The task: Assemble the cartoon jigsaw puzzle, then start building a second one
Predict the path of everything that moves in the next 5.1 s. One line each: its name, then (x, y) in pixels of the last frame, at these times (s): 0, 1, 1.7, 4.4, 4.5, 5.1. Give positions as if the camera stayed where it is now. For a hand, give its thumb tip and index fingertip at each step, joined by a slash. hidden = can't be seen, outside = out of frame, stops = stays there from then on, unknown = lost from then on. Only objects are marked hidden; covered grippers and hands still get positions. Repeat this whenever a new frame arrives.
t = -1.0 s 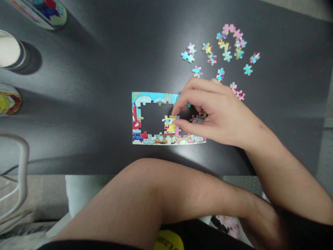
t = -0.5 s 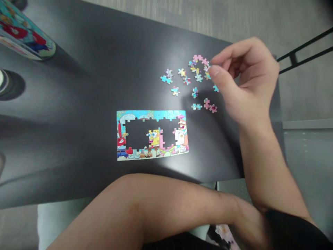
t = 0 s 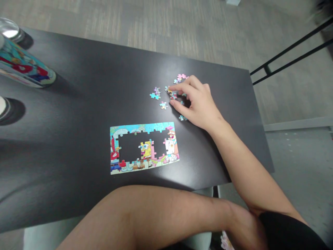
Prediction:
yellow puzzle piece with SpongeBob's mouth: (169, 90) (175, 96) (151, 135) (140, 157) stops
right hand: (174, 102)/(167, 93) (173, 98)/(175, 96) (156, 134)/(150, 132) (185, 93)/(184, 91) (185, 94)/(182, 91) (182, 91)/(183, 89)

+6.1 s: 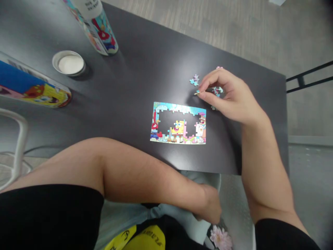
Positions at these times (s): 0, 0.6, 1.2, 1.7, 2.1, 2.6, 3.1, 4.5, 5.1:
yellow puzzle piece with SpongeBob's eye: (197, 93) (174, 122) stops
pink puzzle piece with Patrick's eyes: hidden (228, 78) (228, 78) (228, 78) (228, 78) (228, 78) (228, 78) (210, 97) (192, 115)
left hand: (197, 209)/(196, 218) (199, 213)/(197, 221) (200, 215)/(197, 223) (200, 217)/(199, 225) (195, 209)/(192, 213) (194, 210)/(189, 210) (194, 212)/(190, 211) (195, 212)/(191, 215) (196, 213)/(193, 218)
right hand: (197, 97)/(200, 96) (174, 123)/(174, 125) (173, 122)/(174, 126) (186, 101)/(188, 95) (239, 62)/(242, 59) (228, 79)/(230, 78) (226, 79)/(229, 78) (206, 97)/(208, 94) (191, 114)/(191, 106)

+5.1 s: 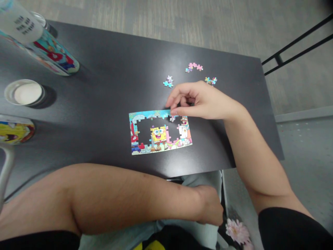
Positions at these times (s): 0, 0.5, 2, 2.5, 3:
left hand: (203, 215)/(201, 221) (205, 215)/(202, 223) (204, 212)/(200, 213) (203, 211)/(197, 213) (202, 211)/(197, 215)
right hand: (169, 119)/(168, 110) (165, 113)/(165, 110) (206, 67)/(206, 66) (199, 70)/(196, 66) (201, 108)/(205, 99)

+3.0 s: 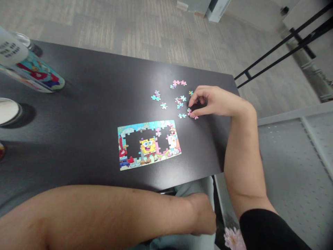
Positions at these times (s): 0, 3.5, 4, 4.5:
pink puzzle piece with Patrick's mouth: (196, 117) (161, 141) stops
left hand: (198, 225)/(193, 230) (217, 229)/(206, 234) (209, 227)/(207, 239) (210, 227)/(207, 239)
right hand: (188, 119)/(191, 110) (161, 148)/(159, 146) (159, 146)/(160, 146) (161, 145)/(158, 149)

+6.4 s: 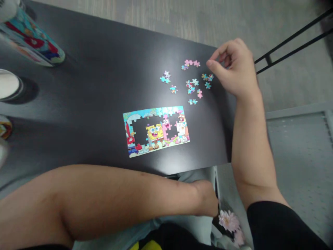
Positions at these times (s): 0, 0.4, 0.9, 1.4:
pink puzzle piece: (200, 93) (200, 93) (198, 92) (188, 96)
right hand: (206, 66)/(214, 66) (197, 76)/(203, 75) (195, 101)/(202, 94) (184, 99)/(182, 95)

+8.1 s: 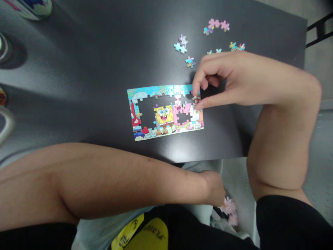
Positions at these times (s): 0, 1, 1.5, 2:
pink puzzle piece: (196, 100) (187, 101) (184, 101) (179, 109)
right hand: (194, 111)/(198, 100) (185, 115)/(193, 98) (184, 111)/(195, 96) (239, 30)/(240, 28)

